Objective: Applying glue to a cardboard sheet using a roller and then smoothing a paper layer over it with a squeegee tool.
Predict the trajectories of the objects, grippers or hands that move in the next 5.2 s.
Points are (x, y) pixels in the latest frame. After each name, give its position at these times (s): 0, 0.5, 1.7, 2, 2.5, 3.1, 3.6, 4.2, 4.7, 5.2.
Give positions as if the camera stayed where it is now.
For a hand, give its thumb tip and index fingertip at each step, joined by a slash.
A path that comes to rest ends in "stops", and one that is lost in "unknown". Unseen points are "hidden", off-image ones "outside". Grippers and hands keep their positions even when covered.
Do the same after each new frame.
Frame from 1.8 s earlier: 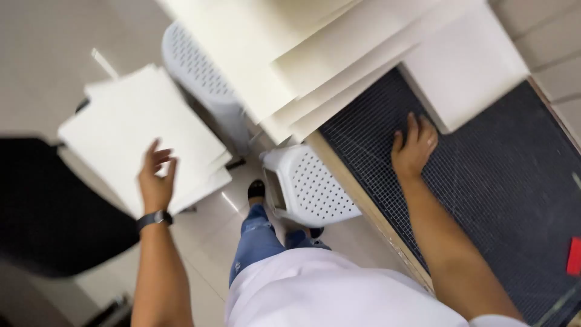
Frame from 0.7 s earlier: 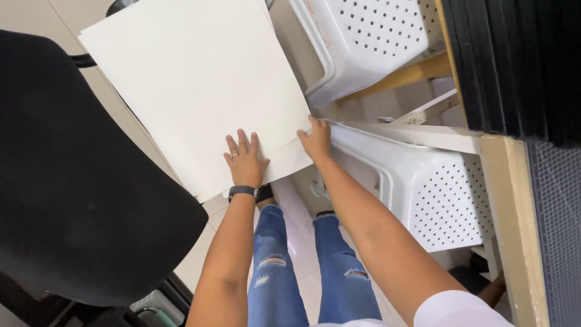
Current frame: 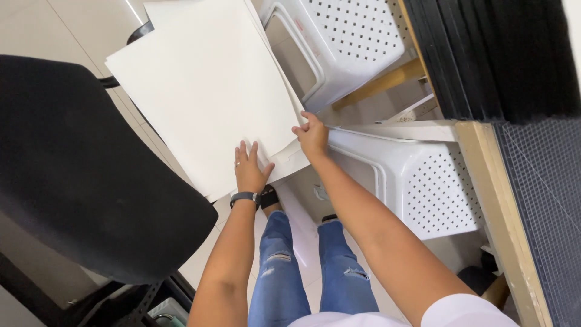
white paper sheet: (211, 95) (234, 113) outside outside outside outside stops
left hand: (272, 163)/(254, 144) (279, 195)/(276, 172) outside (574, 290)/outside outside outside outside outside outside outside
right hand: (295, 128)/(302, 114) (297, 189)/(298, 173) outside outside outside outside outside outside outside outside

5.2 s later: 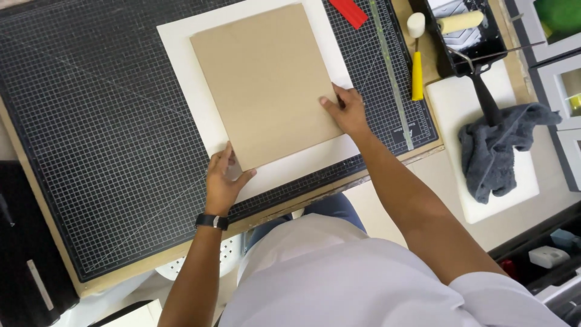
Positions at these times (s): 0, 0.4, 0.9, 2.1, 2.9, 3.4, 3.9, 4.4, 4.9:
black-handled glue roller: (465, 57) (465, 57) (471, 55) (476, 30) (492, 40) (486, 13) (500, 44) (401, 25) (292, 97)
left hand: (253, 172)/(227, 142) (274, 143)/(258, 122) (443, 110)/(466, 79) (446, 104)/(459, 80) (446, 97)/(457, 81) (443, 100)/(452, 92) (446, 97)/(446, 97) (321, 136)/(312, 104) (272, 171)/(241, 135)
right hand: (321, 100)/(331, 84) (459, 74)/(494, 48) (483, 92)/(487, 69) (514, 43)/(502, 31) (546, 39)/(529, 34) (526, 26)/(514, 13) (549, 54)/(531, 46) (431, 78)/(431, 53) (318, 141)/(312, 119)

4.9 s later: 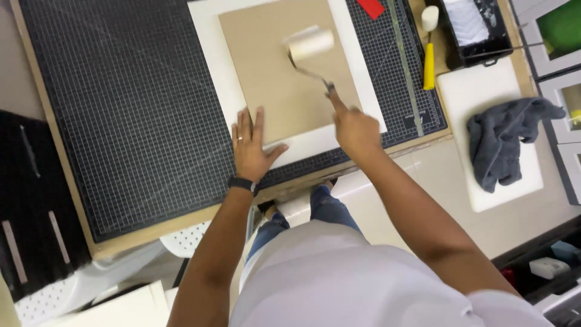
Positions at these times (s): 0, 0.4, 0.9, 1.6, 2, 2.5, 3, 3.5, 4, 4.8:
black-handled glue roller: (313, 74) (321, 47) (331, 82) (267, 41) (280, 122) (278, 149) (272, 149) (259, 119) (340, 132) (299, 135)
left hand: (288, 147)/(261, 109) (287, 143)/(257, 106) (287, 142)/(249, 106) (287, 143)/(245, 107) (286, 144)/(248, 112) (278, 146)/(250, 118) (277, 146)/(247, 120) (268, 150)/(237, 125) (248, 145)/(243, 125) (241, 141)/(237, 125)
right hand: (336, 114)/(332, 94) (337, 82)/(334, 62) (355, 120)/(351, 101) (291, 81)/(283, 51) (305, 164)/(301, 137) (304, 199)/(300, 171) (298, 199)/(295, 170) (286, 169)/(278, 134) (399, 136)/(380, 126) (350, 114)/(327, 114)

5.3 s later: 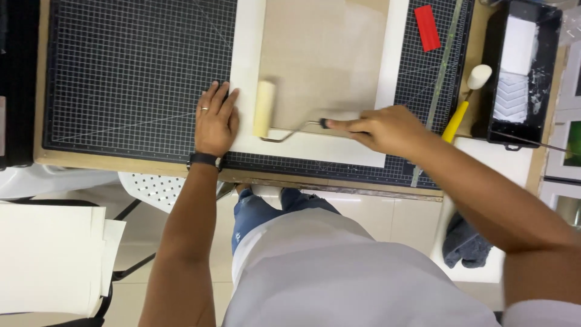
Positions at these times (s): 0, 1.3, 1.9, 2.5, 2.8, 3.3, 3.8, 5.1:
black-handled glue roller: (293, 132) (402, 152) (436, 63) (394, 10) (403, 14) outside outside outside
left hand: (234, 108)/(238, 90) (236, 108)/(239, 91) (242, 118)/(250, 93) (278, 140)/(254, 97) (277, 140)/(254, 97) (278, 139)/(255, 96) (273, 135)/(252, 97) (272, 134)/(253, 100)
right hand: (352, 135)/(331, 126) (459, 165)/(443, 150) (497, 92)/(486, 72) (451, 11)/outside (465, 13)/outside (374, 2)/outside outside outside

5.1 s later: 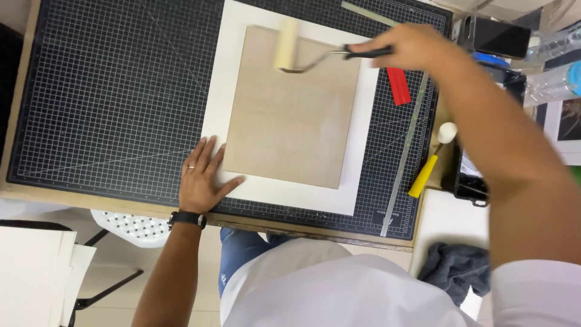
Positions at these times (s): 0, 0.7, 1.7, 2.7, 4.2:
black-handled glue roller: (318, 60) (388, 84) (317, 136) (231, 189) (222, 76)
left hand: (241, 180)/(224, 146) (243, 180)/(224, 146) (242, 176)/(226, 132) (239, 178)/(224, 134) (202, 159)/(205, 139)
right hand: (371, 65)/(351, 51) (441, 98)/(428, 81) (316, 187)/(326, 155) (226, 255)/(242, 218) (222, 122)/(233, 92)

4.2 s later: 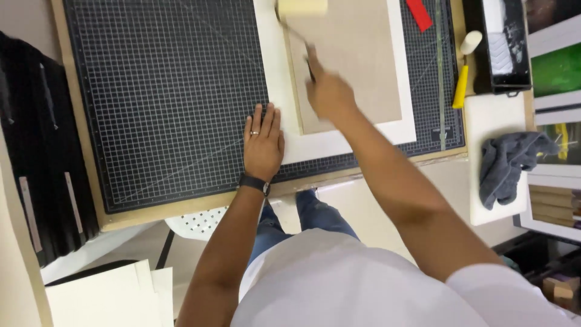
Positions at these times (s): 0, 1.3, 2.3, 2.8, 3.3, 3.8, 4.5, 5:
black-handled glue roller: (298, 35) (440, 113) (530, 50) (404, 120) (415, 120) (440, 119) (360, 130) (353, 132)
left hand: (280, 131)/(279, 110) (280, 129)/(281, 110) (291, 136)/(290, 117) (304, 138)/(296, 119) (309, 138)/(299, 117) (310, 138)/(299, 120) (293, 138)/(296, 122) (288, 138)/(293, 122)
right hand: (307, 81)/(309, 49) (473, 165)/(471, 136) (561, 87)/(561, 63) (452, 113)/(434, 108) (468, 116)/(446, 109) (498, 114)/(477, 105) (408, 121)/(385, 114) (400, 121)/(378, 115)

